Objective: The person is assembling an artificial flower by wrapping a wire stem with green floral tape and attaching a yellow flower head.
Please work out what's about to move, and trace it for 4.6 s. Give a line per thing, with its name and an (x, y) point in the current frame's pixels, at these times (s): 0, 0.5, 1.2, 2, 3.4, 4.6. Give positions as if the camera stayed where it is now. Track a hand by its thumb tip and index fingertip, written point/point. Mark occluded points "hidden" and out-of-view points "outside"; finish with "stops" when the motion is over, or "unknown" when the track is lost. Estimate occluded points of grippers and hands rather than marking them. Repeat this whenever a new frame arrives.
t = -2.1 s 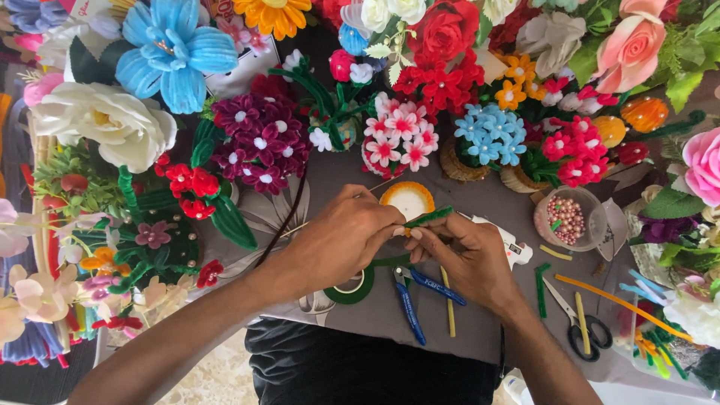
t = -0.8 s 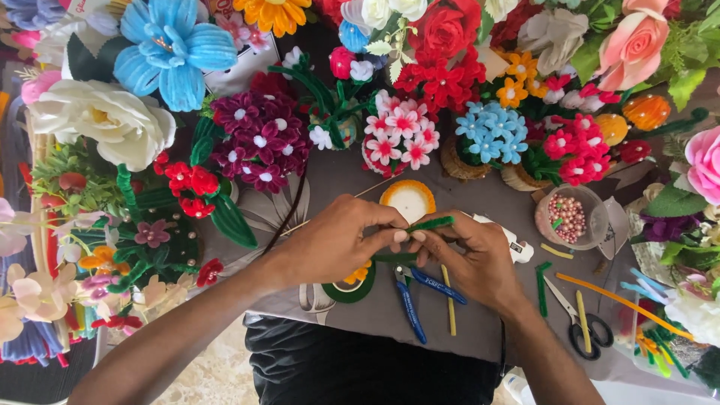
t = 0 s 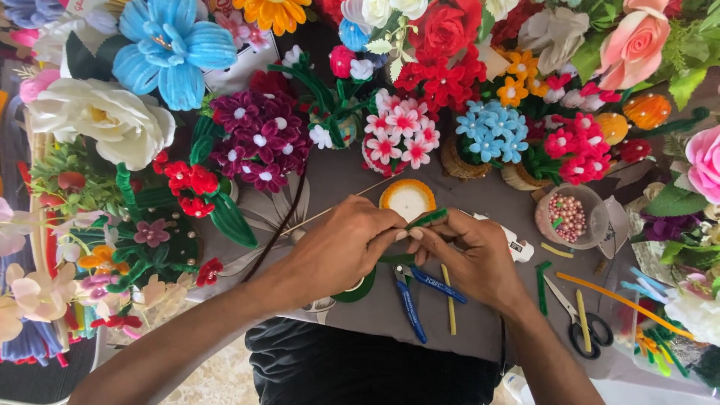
yellow-orange flower sprig with green pipe-cleaner stem: (417, 223) (422, 218) (428, 208) (429, 214) stops
left hand: (400, 236)/(403, 240) (405, 227)/(410, 245) (408, 223)/(416, 219) (406, 232)/(409, 226) (414, 223)/(420, 223) (416, 222)/(422, 231)
right hand: (420, 232)/(413, 231) (422, 224)/(413, 227) (424, 215)/(420, 221) (425, 224)/(419, 222) (430, 219)/(424, 216) (435, 218)/(428, 218)

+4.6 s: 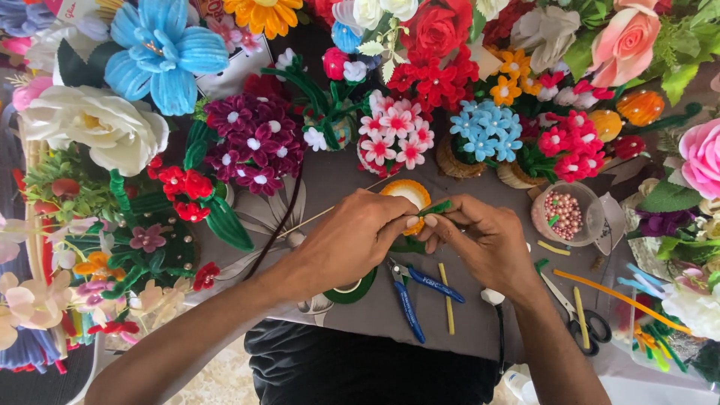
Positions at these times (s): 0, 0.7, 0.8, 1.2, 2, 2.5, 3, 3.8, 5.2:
left hand: (411, 222)/(417, 230) (410, 221)/(417, 215) (412, 222)/(419, 218) (410, 217)/(417, 225) (412, 231)/(417, 226) (409, 218)/(418, 225) (411, 220)/(422, 233) (411, 223)/(428, 230) (407, 230)/(421, 233)

